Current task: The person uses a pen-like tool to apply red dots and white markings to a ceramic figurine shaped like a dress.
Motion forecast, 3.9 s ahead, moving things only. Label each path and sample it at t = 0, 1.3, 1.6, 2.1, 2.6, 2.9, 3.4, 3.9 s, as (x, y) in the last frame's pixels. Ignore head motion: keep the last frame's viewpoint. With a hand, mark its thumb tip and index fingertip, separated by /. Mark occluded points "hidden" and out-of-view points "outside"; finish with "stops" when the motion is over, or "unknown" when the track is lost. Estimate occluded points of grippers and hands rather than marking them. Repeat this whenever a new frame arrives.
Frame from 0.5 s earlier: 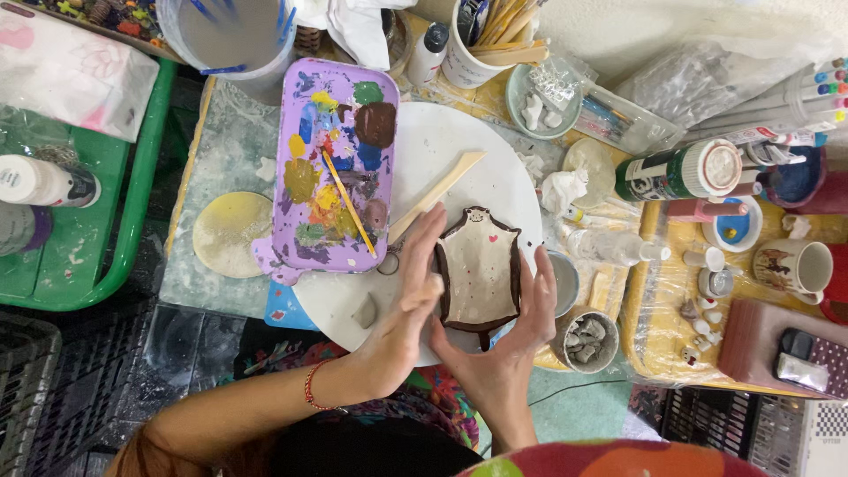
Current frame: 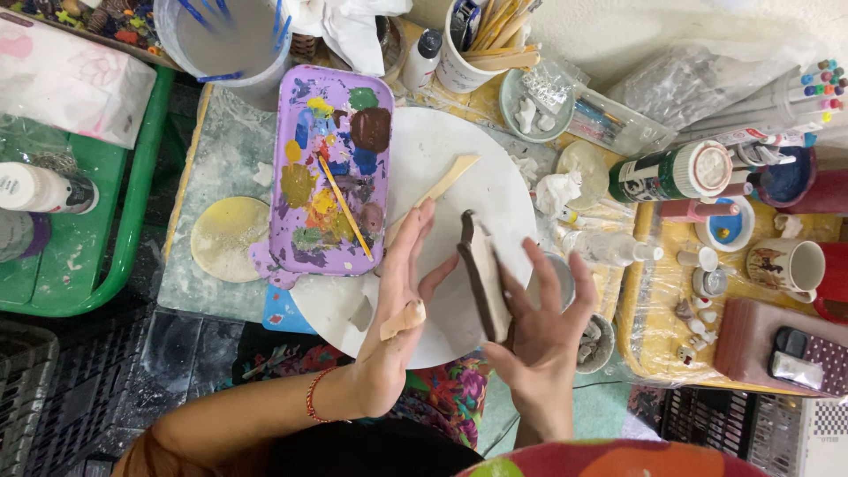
white ceramic figurine dish with brown rim: (484, 278) (477, 279) (477, 295) (478, 286) (476, 273) stops
left hand: (411, 306)/(412, 209) (429, 261)/(470, 261) (431, 262)/(469, 268) (401, 257)/(441, 259) (396, 272)/(434, 240) (413, 289)/(440, 240) (412, 292)/(425, 234) (427, 298)/(421, 234)
right hand: (480, 346)/(573, 255) (531, 312)/(544, 278) (531, 311)/(527, 296) (526, 295)/(522, 279) (520, 284)/(523, 272) (519, 275)/(522, 261) stops

